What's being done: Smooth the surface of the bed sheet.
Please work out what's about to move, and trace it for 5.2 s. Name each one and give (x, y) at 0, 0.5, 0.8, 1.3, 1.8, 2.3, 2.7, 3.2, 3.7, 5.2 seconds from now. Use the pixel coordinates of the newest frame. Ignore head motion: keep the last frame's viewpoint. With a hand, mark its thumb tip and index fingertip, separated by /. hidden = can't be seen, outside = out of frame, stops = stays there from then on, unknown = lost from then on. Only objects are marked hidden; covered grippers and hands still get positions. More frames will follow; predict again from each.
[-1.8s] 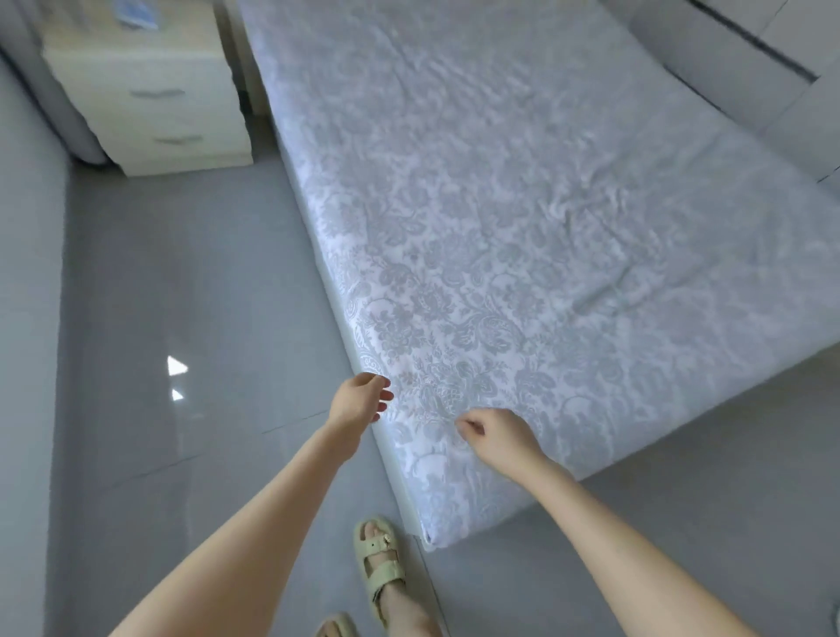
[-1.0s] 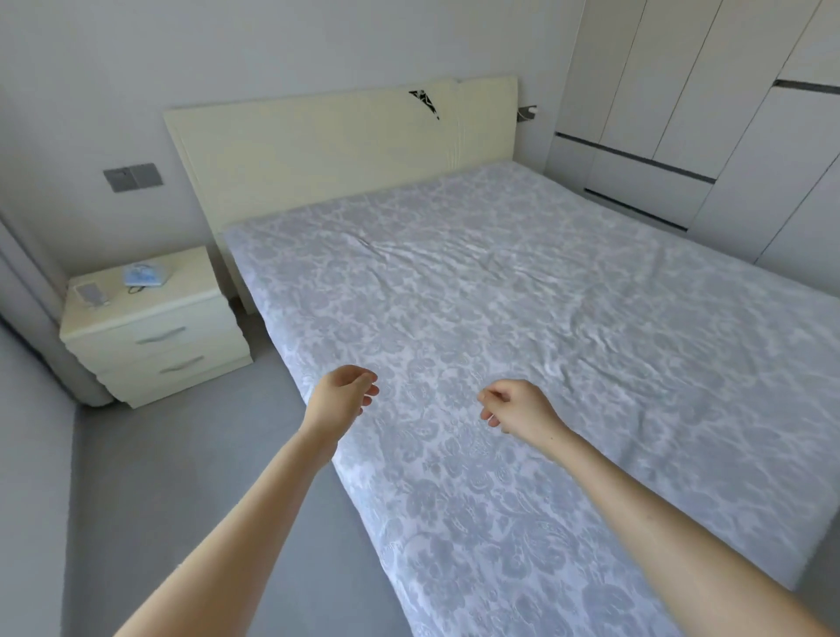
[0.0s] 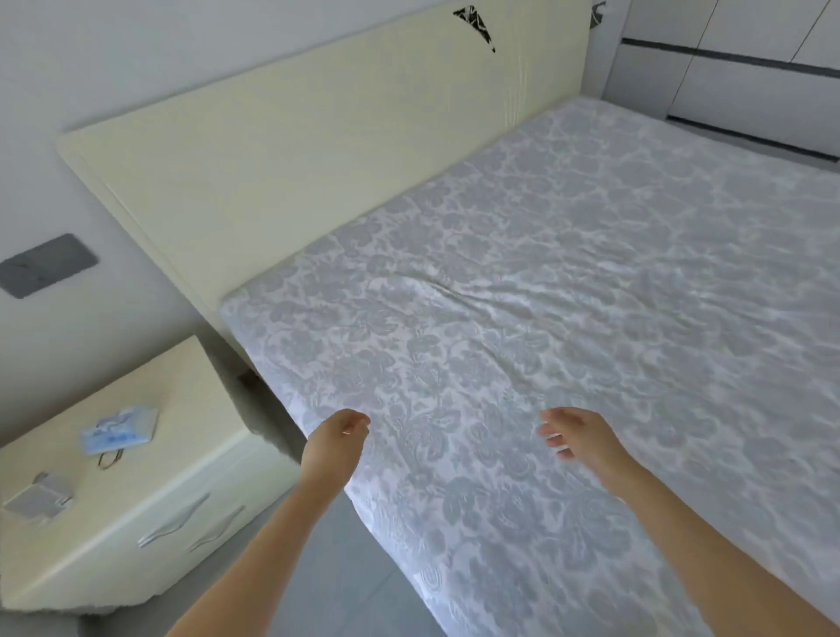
grey floral bed sheet: (669, 328) (669, 328) (580, 331) (606, 348) (622, 374) (649, 359) (636, 369) (649, 388) (690, 407) outside
left hand: (360, 418)/(370, 416) (394, 332)/(401, 325) (388, 374)/(391, 361) (417, 335)/(422, 327) (450, 367)/(453, 367) (579, 533)/(602, 511) (542, 463)/(540, 440) (480, 568)/(472, 553) outside outside
right hand: (544, 414)/(540, 423) (472, 327)/(479, 327) (417, 388)/(435, 371) (460, 343)/(475, 330) (536, 423)/(564, 420) (690, 582)/(732, 597) (566, 505)/(591, 487) outside outside outside

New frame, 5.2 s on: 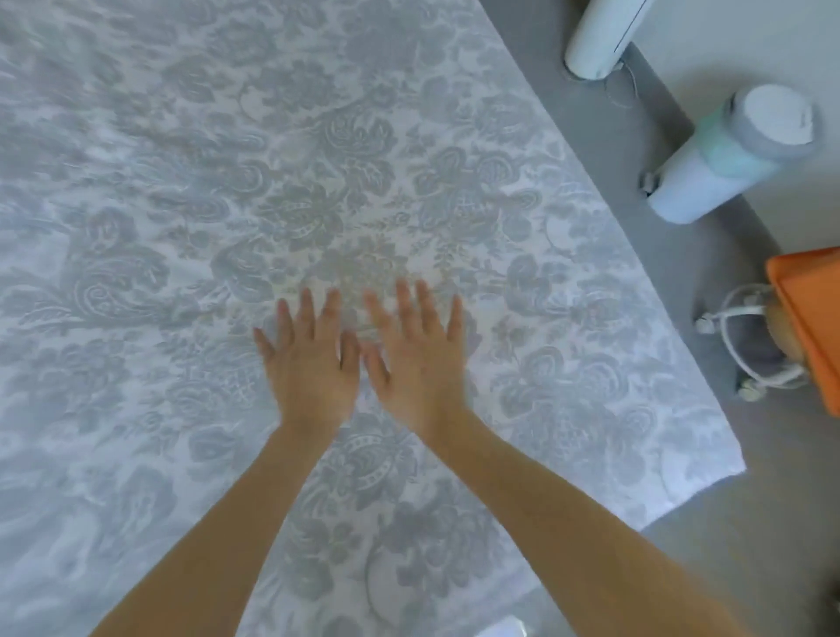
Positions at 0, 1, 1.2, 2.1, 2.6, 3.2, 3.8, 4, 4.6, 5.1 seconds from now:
grey floral bed sheet: (144, 144) outside outside outside outside outside outside outside (111, 53) (161, 42)
left hand: (342, 334)/(329, 301) outside outside outside outside outside/(231, 6) (379, 40)/(370, 80) (382, 20)/(381, 51) (496, 120)/(495, 152) (431, 57)/(419, 93)
right hand: (372, 343)/(375, 299) outside/(679, 612) outside outside outside outside (401, 3)/(391, 31) outside outside/(474, 24) outside/(442, 21)

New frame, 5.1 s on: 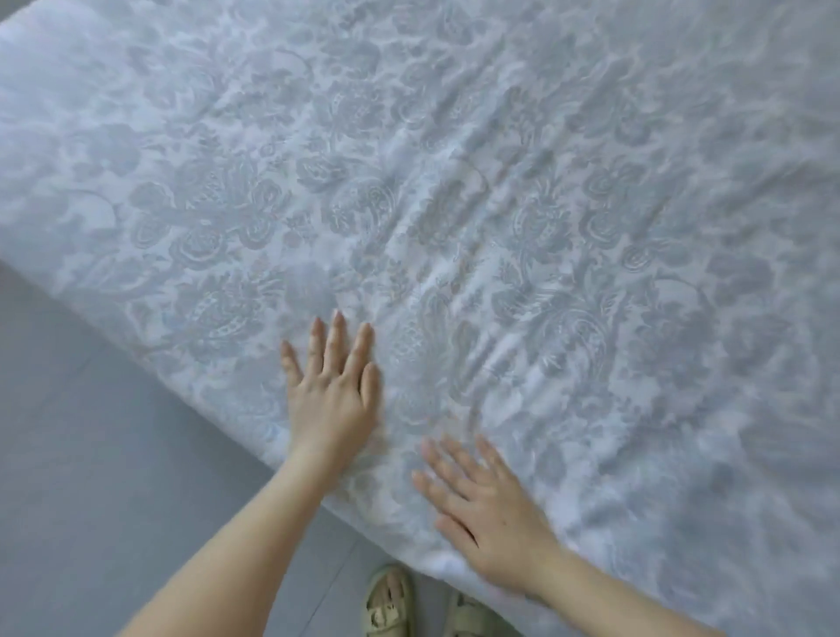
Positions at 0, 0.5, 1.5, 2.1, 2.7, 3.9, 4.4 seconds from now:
grey floral bed sheet: (551, 118) (600, 137) outside outside outside outside outside
left hand: (370, 368)/(362, 333) (565, 328)/(559, 288) outside outside outside outside outside
right hand: (437, 510)/(415, 474) (619, 368)/(618, 332) outside outside outside outside outside

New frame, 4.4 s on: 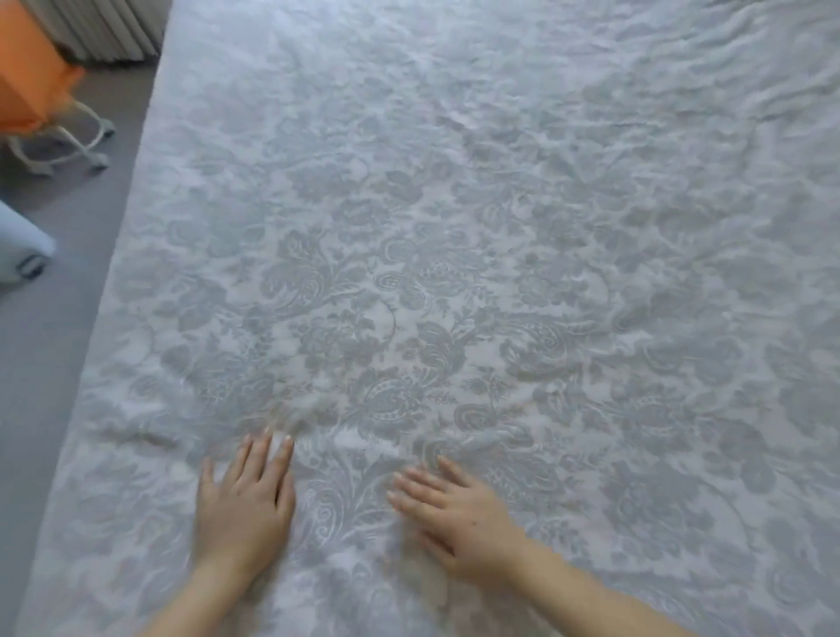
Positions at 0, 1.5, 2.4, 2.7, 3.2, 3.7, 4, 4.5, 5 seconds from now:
grey floral bed sheet: (577, 184) (355, 361) (632, 232) (767, 204) outside outside (782, 140) (838, 107) outside
left hand: (287, 477)/(283, 465) outside (622, 529)/(594, 483) (683, 441)/(650, 431) outside (807, 241)/(782, 213) (794, 181)/(776, 153) outside/(839, 204) outside
right hand: (412, 524)/(394, 491) outside outside/(835, 477) outside outside outside outside outside outside

